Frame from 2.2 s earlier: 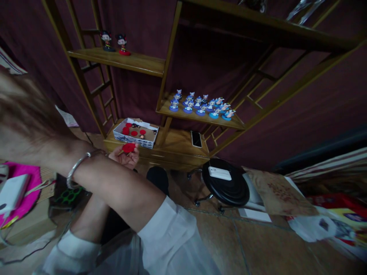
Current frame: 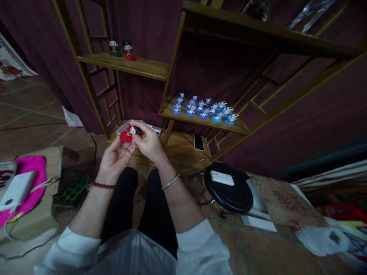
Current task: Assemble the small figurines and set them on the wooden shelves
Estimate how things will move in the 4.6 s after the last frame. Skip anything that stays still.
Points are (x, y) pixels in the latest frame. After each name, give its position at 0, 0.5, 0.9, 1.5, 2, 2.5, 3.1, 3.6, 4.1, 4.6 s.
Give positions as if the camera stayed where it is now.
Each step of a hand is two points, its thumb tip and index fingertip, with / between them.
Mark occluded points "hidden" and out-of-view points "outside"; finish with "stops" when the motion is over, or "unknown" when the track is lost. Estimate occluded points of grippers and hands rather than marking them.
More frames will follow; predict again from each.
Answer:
black-haired doll figurine: (134, 131) (139, 134) (145, 136) (148, 140) (150, 141) (155, 143) stops
round red figurine base: (126, 137) (133, 141) (137, 144) (141, 147) (142, 148) (147, 149) stops
left hand: (120, 136)/(125, 132) (127, 141)/(131, 136) (132, 143)/(135, 138) (136, 146)/(138, 141) (137, 147)/(140, 143) (142, 148)/(145, 144) (142, 149)/(144, 146) (143, 148)/(144, 145) (143, 148)/(146, 145) (146, 150)/(147, 147)
right hand: (134, 135)/(129, 122) (137, 137)/(132, 127) (143, 140)/(138, 131) (146, 144)/(144, 138) (147, 147)/(145, 135) (152, 149)/(149, 139) (151, 149)/(150, 143) (151, 148)/(150, 143) (153, 148)/(152, 144) (154, 149)/(151, 147)

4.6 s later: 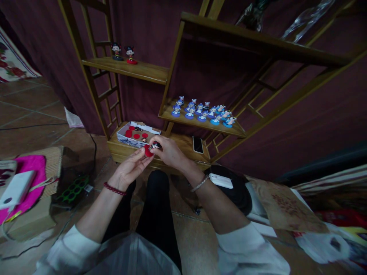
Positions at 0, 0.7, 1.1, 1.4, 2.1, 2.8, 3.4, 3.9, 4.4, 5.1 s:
black-haired doll figurine: (155, 146) (155, 150) (153, 142) (152, 141) (149, 125) (136, 140) (130, 145) (116, 149) (95, 157) outside
round red figurine base: (148, 151) (152, 155) (149, 149) (148, 148) (143, 132) (133, 148) (128, 154) (114, 159) (94, 169) outside
left hand: (145, 150)/(147, 147) (149, 152)/(151, 149) (145, 148)/(148, 144) (145, 147)/(148, 143) (141, 132)/(141, 129) (129, 145)/(131, 144) (124, 150)/(126, 150) (109, 155)/(111, 154) (89, 164)/(91, 165) outside
right hand: (153, 150)/(150, 148) (157, 153)/(151, 154) (154, 147)/(148, 141) (151, 147)/(147, 140) (146, 131)/(143, 124) (134, 145)/(130, 135) (127, 151)/(126, 142) (113, 155)/(112, 144) (91, 166)/(95, 152) outside

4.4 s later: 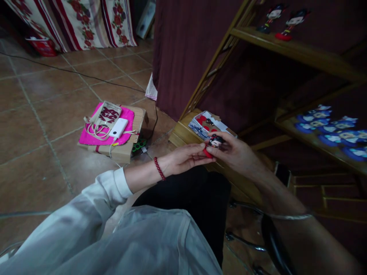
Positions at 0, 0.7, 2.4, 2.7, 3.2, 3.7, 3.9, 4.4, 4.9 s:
black-haired doll figurine: (214, 143) (132, 141) (234, 143) (284, 139) (290, 140) (281, 129) (287, 125) (292, 125) (312, 116)
round red figurine base: (208, 153) (124, 158) (220, 147) (262, 141) (275, 145) (268, 136) (274, 134) (279, 134) (296, 127)
left hand: (206, 146)/(211, 149) (119, 150)/(127, 141) (136, 175)/(136, 182) (208, 136)/(219, 140) (266, 144)/(269, 142) (259, 134)/(265, 131) (262, 132)/(269, 129) (272, 130)/(279, 127) (288, 124)/(293, 121)
right hand: (207, 149)/(207, 136) (122, 154)/(122, 131) (220, 154)/(230, 129) (262, 149)/(277, 123) (276, 149)/(290, 122) (280, 139)/(282, 113) (294, 132)/(288, 111) (291, 132)/(288, 110) (309, 125)/(315, 96)

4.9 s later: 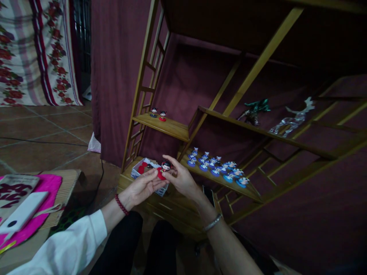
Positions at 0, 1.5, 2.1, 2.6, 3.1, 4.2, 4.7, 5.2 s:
black-haired doll figurine: (165, 167) (175, 127) (179, 120) (178, 120) (175, 123) stops
round red figurine base: (162, 175) (172, 136) (176, 127) (174, 125) (172, 126) (174, 130) stops
left hand: (159, 173)/(162, 171) (170, 134)/(171, 132) (175, 124)/(177, 122) (178, 130)/(177, 126) (175, 132)/(173, 130) (174, 132)/(172, 131) (172, 131)/(172, 130) (167, 127)/(170, 128)
right hand: (164, 173)/(162, 157) (172, 132)/(173, 129) (175, 122)/(177, 120) (175, 124)/(176, 121) unknown

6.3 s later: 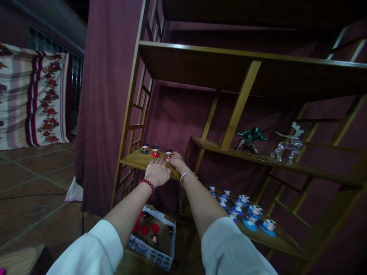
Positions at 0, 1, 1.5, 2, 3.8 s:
right hand: (166, 160)/(169, 155) (165, 160)/(166, 156) (164, 160)/(166, 156) (166, 162)/(169, 159) (158, 246)/(152, 242)

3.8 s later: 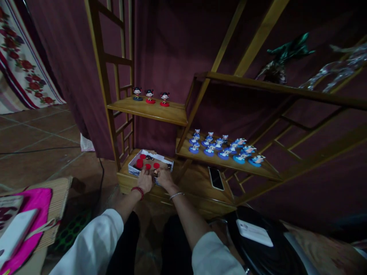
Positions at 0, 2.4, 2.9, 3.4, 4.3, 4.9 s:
black-haired doll figurine: (149, 157) (148, 155) (148, 157) (149, 157) (145, 156) (140, 157)

